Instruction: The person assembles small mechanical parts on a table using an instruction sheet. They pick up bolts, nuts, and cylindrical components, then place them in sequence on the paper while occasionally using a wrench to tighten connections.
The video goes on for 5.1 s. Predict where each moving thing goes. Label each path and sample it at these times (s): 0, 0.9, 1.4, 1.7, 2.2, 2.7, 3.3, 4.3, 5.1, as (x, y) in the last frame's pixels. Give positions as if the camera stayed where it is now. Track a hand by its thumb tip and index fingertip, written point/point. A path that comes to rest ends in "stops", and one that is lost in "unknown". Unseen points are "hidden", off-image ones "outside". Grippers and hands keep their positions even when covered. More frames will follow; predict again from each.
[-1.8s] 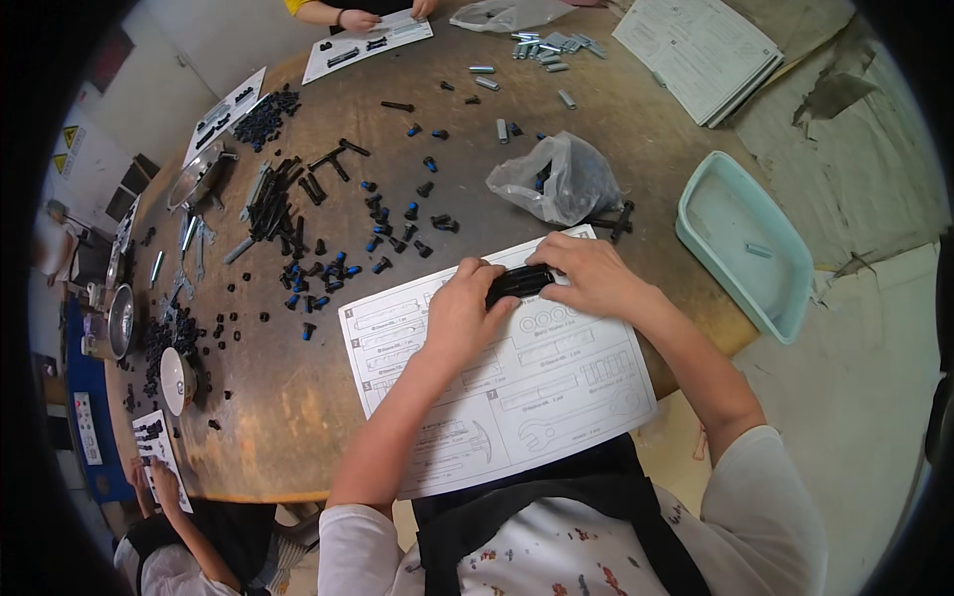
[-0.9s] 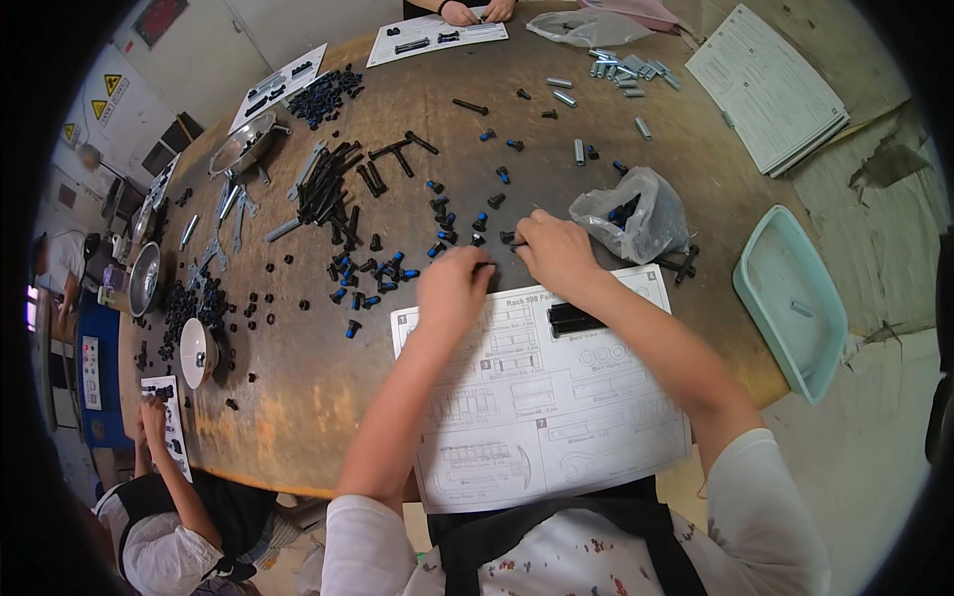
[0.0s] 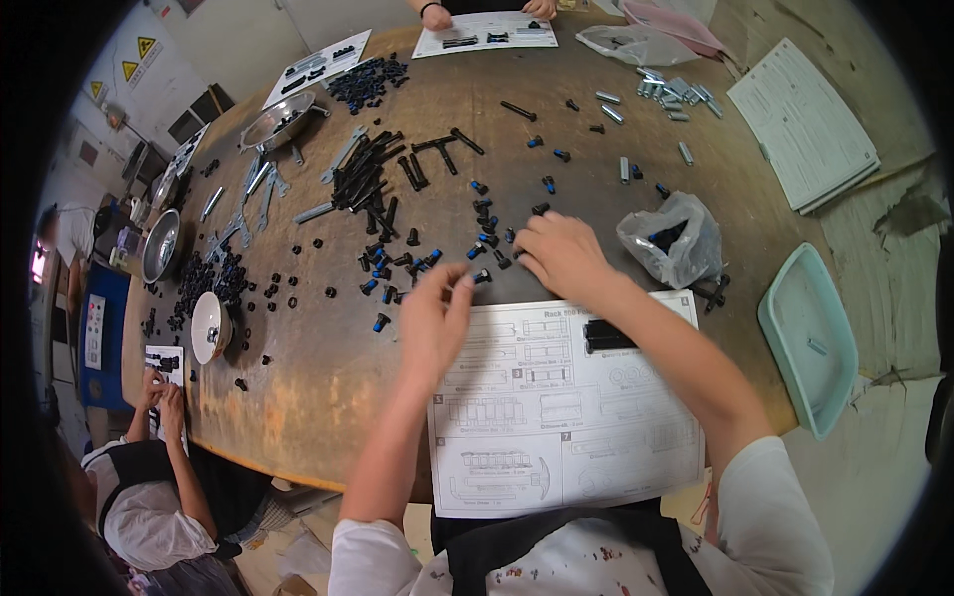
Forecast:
left hand: (468, 280)/(465, 268) (253, 375)/(253, 362) (420, 322)/(415, 282) (469, 327)/(459, 302) (448, 321)/(446, 314) (464, 291)/(454, 283) (660, 422)/(630, 417) (503, 290)/(488, 273) (623, 425)/(621, 413)
right hand: (524, 263)/(524, 252) (497, 225)/(502, 219) (534, 277)/(525, 267) (537, 293)/(516, 273) (553, 233)/(543, 211) (566, 269)/(568, 244) (662, 344)/(656, 332) (662, 362)/(654, 356) (662, 363)/(660, 353)

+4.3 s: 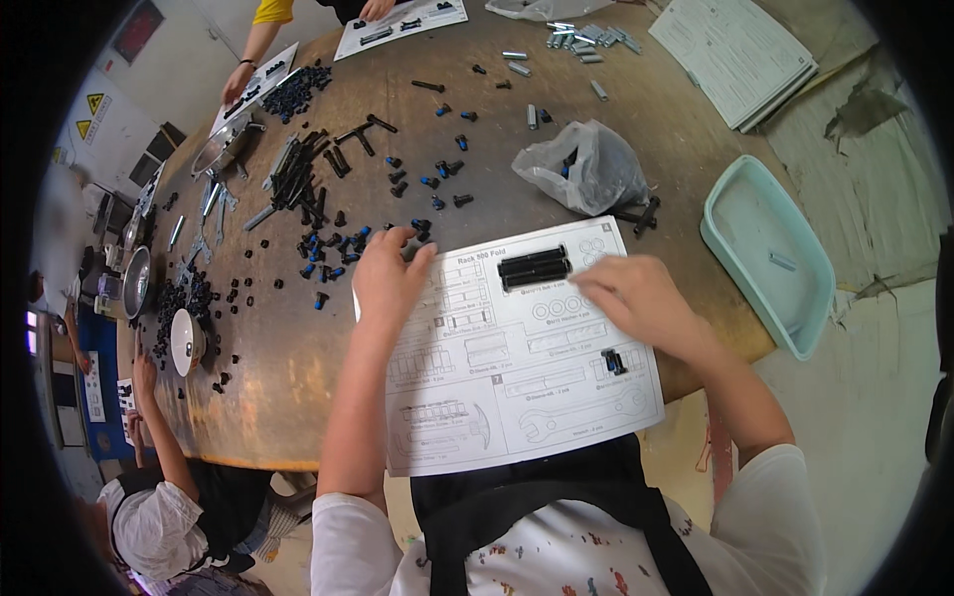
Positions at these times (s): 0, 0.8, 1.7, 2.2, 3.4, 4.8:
left hand: (425, 248)/(410, 235) (563, 364)/(560, 351) (608, 373)/(615, 338) (591, 367)/(601, 334) (613, 377)/(612, 325) (428, 251)/(428, 233)
right hand: (588, 290)/(581, 286) (591, 292)/(590, 283) (626, 377)/(623, 348) (618, 373)/(609, 343) (638, 371)/(622, 339) (471, 232)/(472, 219)

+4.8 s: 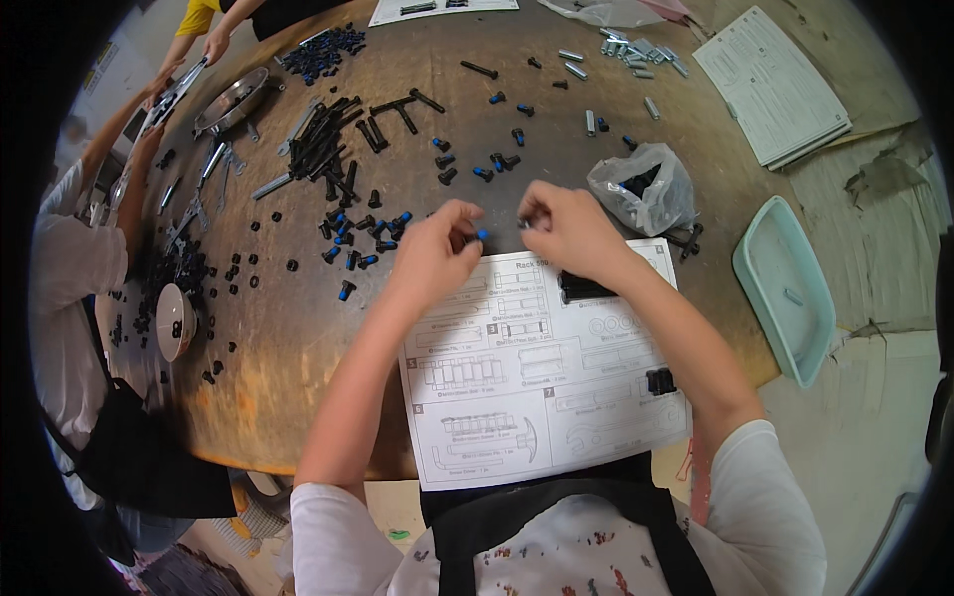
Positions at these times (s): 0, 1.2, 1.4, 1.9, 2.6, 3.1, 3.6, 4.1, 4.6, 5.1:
blue-tipped bolt: (525, 223) (530, 275) stops
blue-tipped bolt: (479, 234) (508, 279) (471, 287) (222, 394) stops
blue-tipped bolt: hidden hidden hidden (409, 239) (430, 213) (481, 258) (513, 277) (507, 293) stops
left hand: (476, 248)/(477, 227) (500, 301)/(496, 268) (469, 300)/(460, 285) (227, 392)/(215, 393) (431, 218)/(429, 197) (486, 263)/(477, 265) (509, 288)/(508, 271) (405, 498)/(417, 503) (368, 393)/(372, 387) (388, 451)/(394, 451)
right hand: (529, 234)/(529, 220) (566, 234)/(555, 228) (568, 243)/(554, 239) (544, 284)/(540, 261) (482, 187)/(487, 176) (542, 256)/(537, 242) (534, 281)/(533, 271) (714, 306)/(712, 288) (622, 317)/(613, 300) (476, 214)/(448, 205)

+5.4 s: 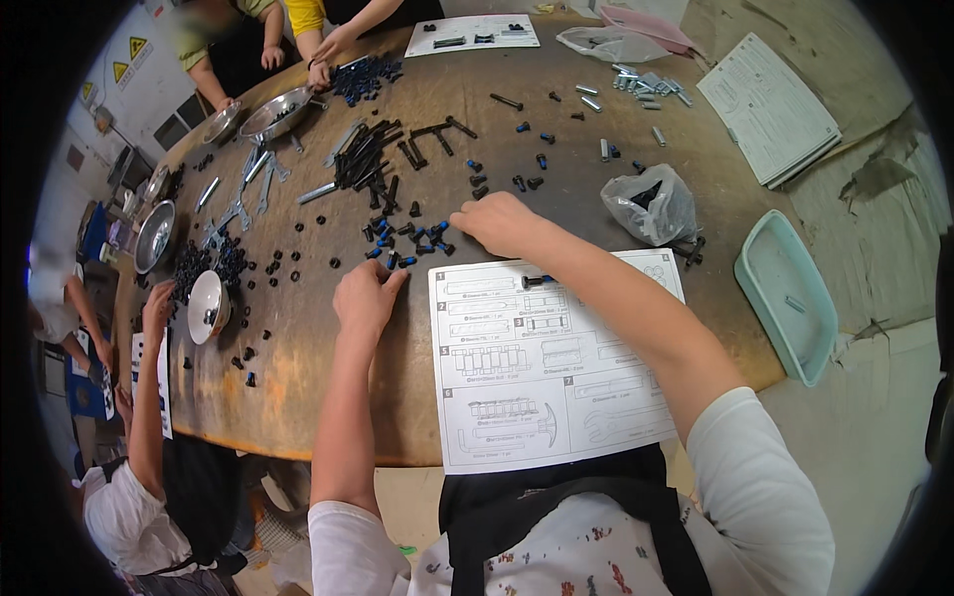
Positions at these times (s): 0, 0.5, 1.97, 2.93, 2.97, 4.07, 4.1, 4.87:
blue-tipped bolt: (513, 247) (574, 283) (552, 298) stops
blue-tipped bolt: (430, 293) (513, 311) hidden hidden hidden hidden hidden hidden
left hand: (399, 275)/(383, 280) (509, 316)/(514, 298) (518, 376)/(500, 364) (415, 275)/(407, 273) (416, 287)/(408, 286) (409, 253)/(390, 257) (408, 254)/(391, 259) (447, 366)/(442, 360)
right hand: (474, 228)/(469, 226) (564, 292)/(574, 281) (522, 334)/(516, 323) (466, 236)/(454, 226) (466, 242)/(455, 231) (438, 240)/(449, 229) (439, 240)/(450, 230) (474, 319)/(463, 309)

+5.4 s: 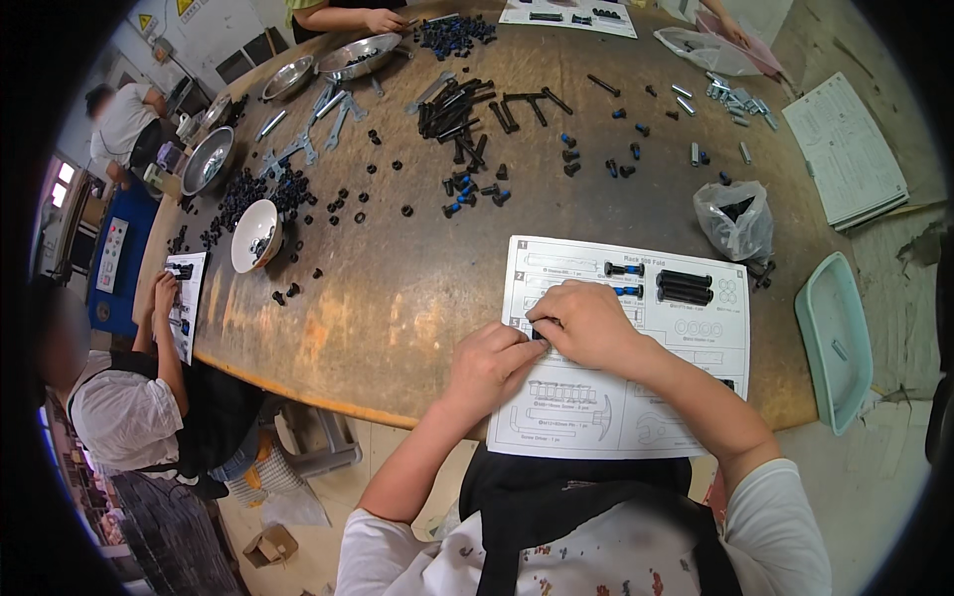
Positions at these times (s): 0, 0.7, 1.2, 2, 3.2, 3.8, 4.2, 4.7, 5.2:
bunch of blue-tipped bolts: (576, 344) (574, 344) (567, 347) (561, 342) (551, 335) stops
left hand: (533, 357)/(536, 351) (558, 353)/(564, 318) (550, 367)/(557, 291) (437, 218)/(435, 208) (526, 364)/(523, 302) (536, 357)/(539, 285) (541, 362)/(540, 287) (526, 361)/(521, 287) (437, 324)/(441, 313)
right hand: (543, 324)/(538, 320) (578, 360)/(573, 330) (575, 364)/(573, 328) (524, 214)/(529, 207) (571, 352)/(569, 312) (571, 357)/(571, 330) (566, 357)/(572, 330) (569, 362)/(573, 324) (836, 360)/(838, 340)

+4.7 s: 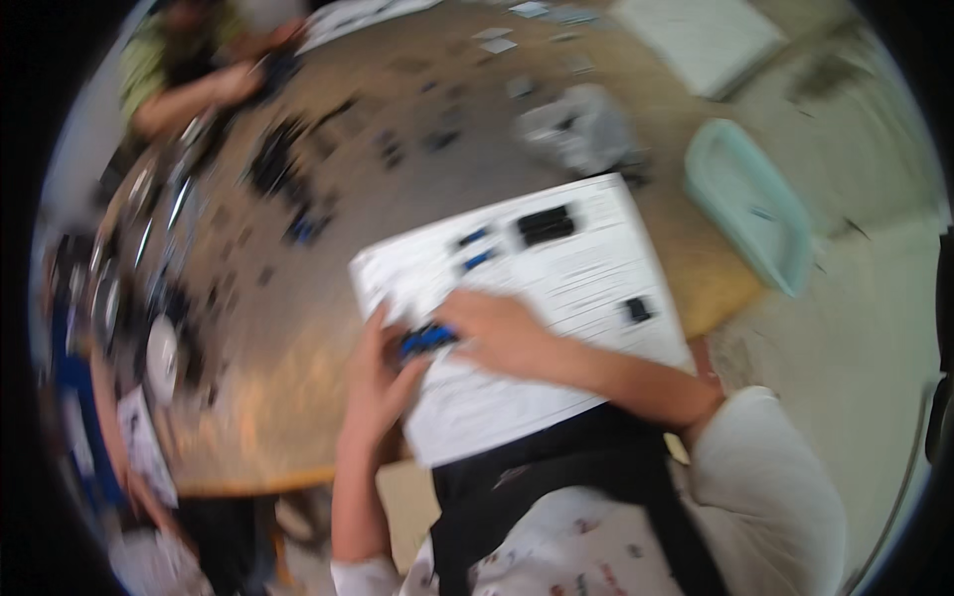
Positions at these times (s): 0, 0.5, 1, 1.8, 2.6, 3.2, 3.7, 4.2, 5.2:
long silver sleeve: (765, 215) (748, 200) (583, 235) (410, 311) stops
short silver sleeve: hidden hidden hidden (573, 51) hidden hidden hidden (498, 140) hidden
short silver sleeve: (505, 86) (505, 86) (505, 86) (505, 86) hidden hidden (474, 106) (494, 149) hidden
left hand: (421, 369)/(381, 305) (335, 372)/(336, 359) (351, 372)/(352, 363) (347, 373)/(348, 367) (358, 372)/(358, 368) (354, 371)/(354, 367) (361, 368)/(359, 363) (336, 366)/(341, 361) (483, 295)/(470, 276)
right hand: (454, 355)/(438, 318) (758, 214)/(752, 194) (616, 250)/(602, 222) (571, 65)/(566, 61) (492, 96)/(494, 97) (477, 106)/(470, 94) (498, 104)/(473, 99) (514, 156)/(482, 136) (592, 208)/(582, 190)

